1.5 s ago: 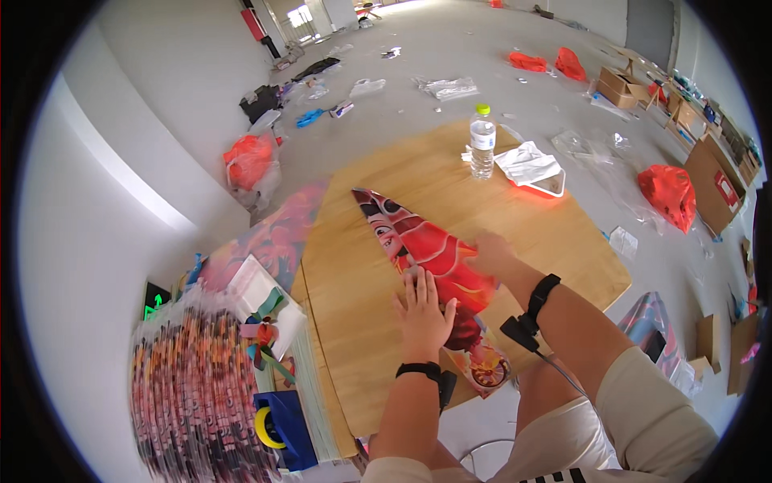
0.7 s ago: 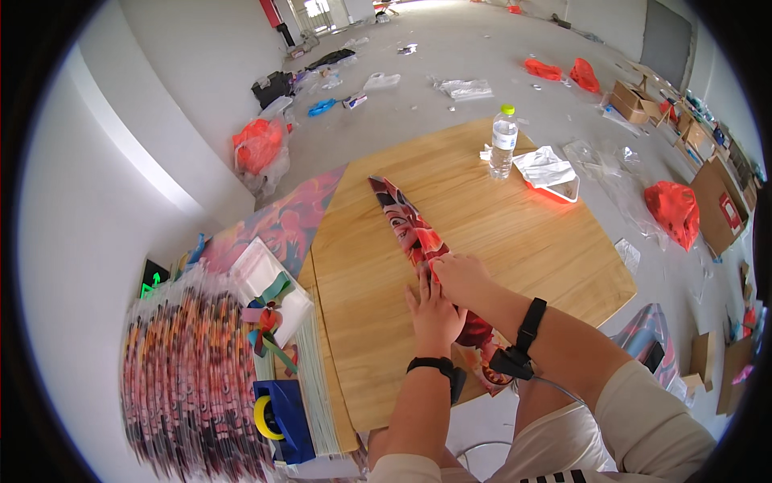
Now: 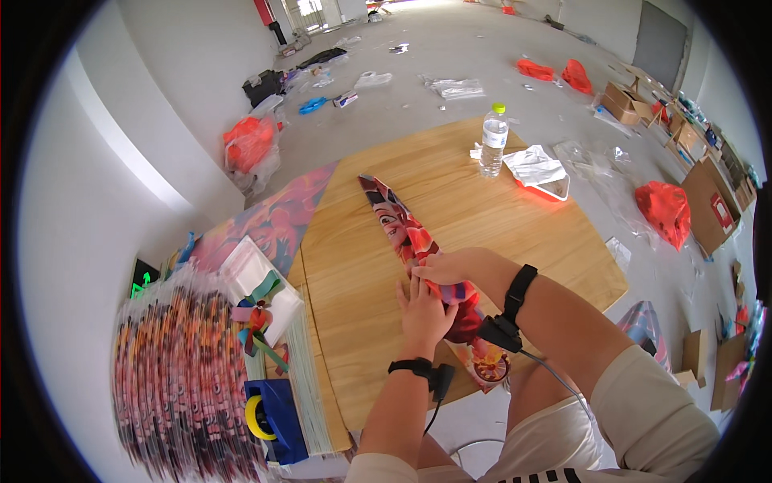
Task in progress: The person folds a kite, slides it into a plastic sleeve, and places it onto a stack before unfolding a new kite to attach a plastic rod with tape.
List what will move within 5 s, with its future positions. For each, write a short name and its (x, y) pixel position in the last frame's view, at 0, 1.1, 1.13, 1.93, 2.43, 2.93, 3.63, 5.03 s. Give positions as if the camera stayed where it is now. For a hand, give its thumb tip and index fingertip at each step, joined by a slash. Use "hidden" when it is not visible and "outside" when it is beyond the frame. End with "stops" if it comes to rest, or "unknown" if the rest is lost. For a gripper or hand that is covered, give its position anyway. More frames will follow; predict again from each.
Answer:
red cartoon-printed kite: (425, 254) (424, 264) (424, 265) (424, 271) (422, 269) (436, 302) (427, 297) (430, 295)
left hand: (452, 298)/(435, 271) (421, 316)/(427, 300) (421, 316)/(427, 300) (474, 392)/(483, 357) (473, 391)/(482, 368) (492, 436)/(492, 418) (403, 259)/(402, 239) (426, 246)/(409, 221)
right hand: (416, 268)/(430, 271) (430, 297)/(423, 263) (431, 297)/(425, 263) unknown

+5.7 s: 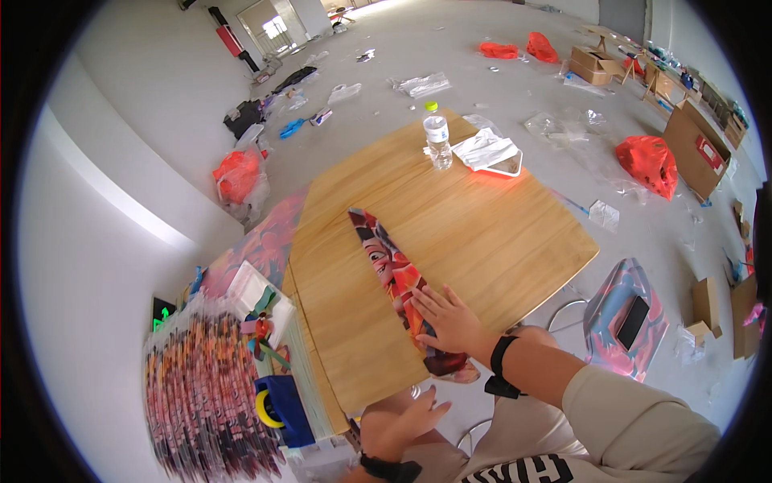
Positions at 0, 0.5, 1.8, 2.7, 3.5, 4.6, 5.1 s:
left hand: (444, 404)/(441, 398) (453, 370)/(446, 372) (423, 337)/(413, 329) (418, 337)/(414, 338) (455, 395)/(440, 382) (436, 382)/(439, 354) (435, 374)/(440, 353)
right hand: (419, 337)/(416, 299) (424, 335)/(419, 295) (430, 310)/(420, 294) (436, 318)/(418, 294) (432, 320)/(415, 294) unknown

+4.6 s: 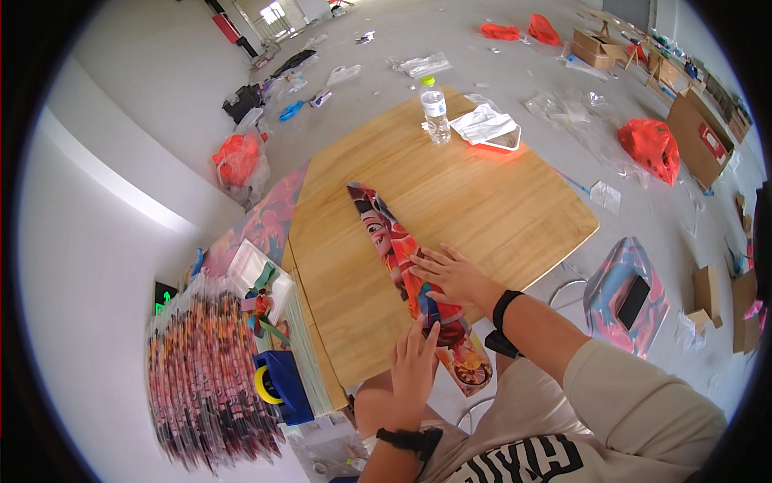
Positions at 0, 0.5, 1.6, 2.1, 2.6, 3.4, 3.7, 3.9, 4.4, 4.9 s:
red cartoon-printed kite: (407, 263) (402, 256) (400, 248) stops
left hand: (433, 356)/(435, 326) (433, 348)/(437, 326) (415, 309)/(410, 311) (458, 314)/(428, 292) (456, 313)/(429, 289) (450, 315)/(433, 289) (433, 312)/(425, 290) (419, 300)/(415, 279) (416, 281)/(404, 272) (416, 278)/(405, 278)

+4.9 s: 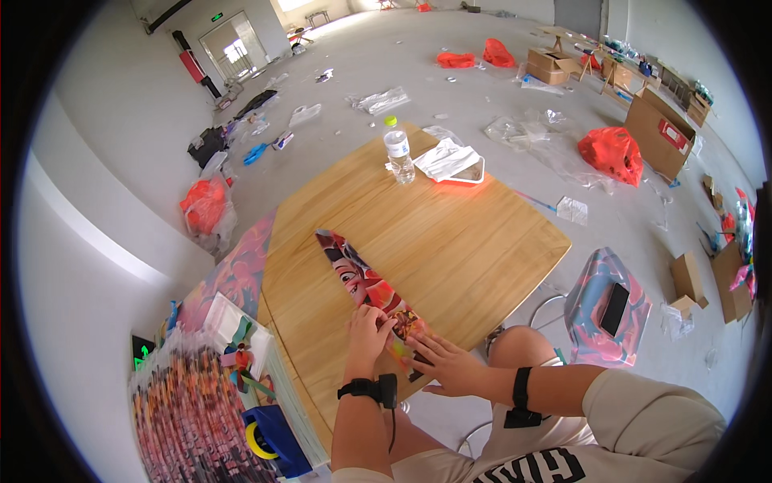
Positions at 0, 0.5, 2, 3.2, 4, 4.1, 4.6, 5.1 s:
red cartoon-printed kite: (376, 292) (377, 292) (375, 288) (410, 386) (444, 347) (451, 343) (471, 332) (469, 333)
left hand: (395, 321)/(384, 322) (395, 320)/(386, 320) (398, 338)/(395, 327) (436, 456)/(434, 452) (360, 422)/(357, 416) (343, 419)/(340, 412) (272, 362)/(269, 359) (266, 357)/(261, 359)

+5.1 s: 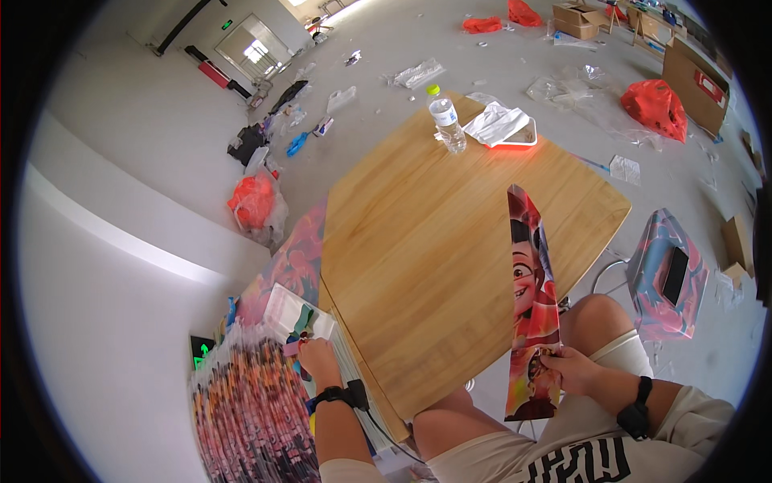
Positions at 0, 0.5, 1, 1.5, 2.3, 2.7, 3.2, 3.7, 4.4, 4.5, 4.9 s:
red cartoon-printed kite: (534, 305) (531, 310) (525, 315) (525, 322) (547, 314) (543, 313) (546, 312) (540, 323) (539, 331) (538, 332) (533, 344)
clear plastic sleeve: hidden hidden (270, 303) (238, 320) (425, 352) (424, 330) (380, 340) (426, 354) (457, 398) (463, 403) (451, 401)
left hand: (327, 345)/(323, 347) (323, 344)/(315, 347) (268, 341)/(261, 343) (214, 380)/(212, 386) (422, 402)/(413, 393) (447, 384)/(429, 367) (387, 375)/(391, 379) (440, 388)/(444, 387) (501, 400)/(493, 380) (513, 404)/(508, 384) (499, 400)/(488, 377)
right hand: (542, 358)/(532, 355) (538, 363)/(530, 360) (533, 362)/(523, 360) (536, 366)/(525, 365) (554, 349)/(542, 349) (549, 353)/(538, 348) (553, 353)/(545, 349) (550, 360)/(539, 355) (551, 372)/(532, 366) (552, 373)/(532, 367) (550, 382)/(525, 375)

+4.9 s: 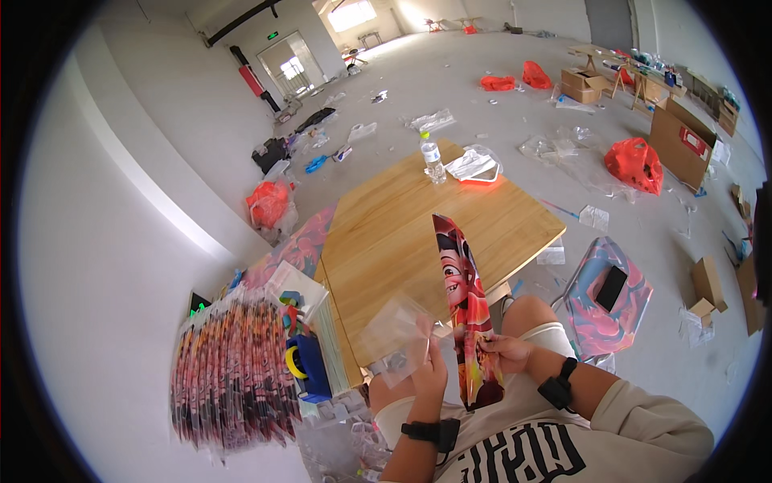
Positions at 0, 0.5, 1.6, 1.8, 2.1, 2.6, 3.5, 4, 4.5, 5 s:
red cartoon-printed kite: (468, 310) (472, 282) (450, 269) (464, 272) (467, 279) (513, 235) (563, 271) (558, 284) (574, 349) (579, 366)
clear plastic sleeve: (398, 334) (410, 345) (401, 283) (415, 283) (444, 320) (385, 262) (378, 242) (377, 241) (421, 285) (424, 279)
left hand: (435, 342)/(428, 322) (440, 365)/(432, 343) (386, 268)/(403, 255) (384, 261)/(407, 255) (432, 323)/(453, 320) (369, 241)/(365, 221) (341, 224)/(325, 207) (411, 265)/(407, 248) (459, 325)/(468, 315) (453, 325)/(473, 314)
right hand: (480, 343)/(462, 338) (486, 320)/(468, 316) (503, 327)/(486, 329) (498, 325)/(488, 324) (485, 312)/(480, 315) (525, 275)/(503, 265) (578, 326)/(558, 318) (583, 335)/(564, 331) (616, 375)/(609, 379) (624, 385)/(616, 392)

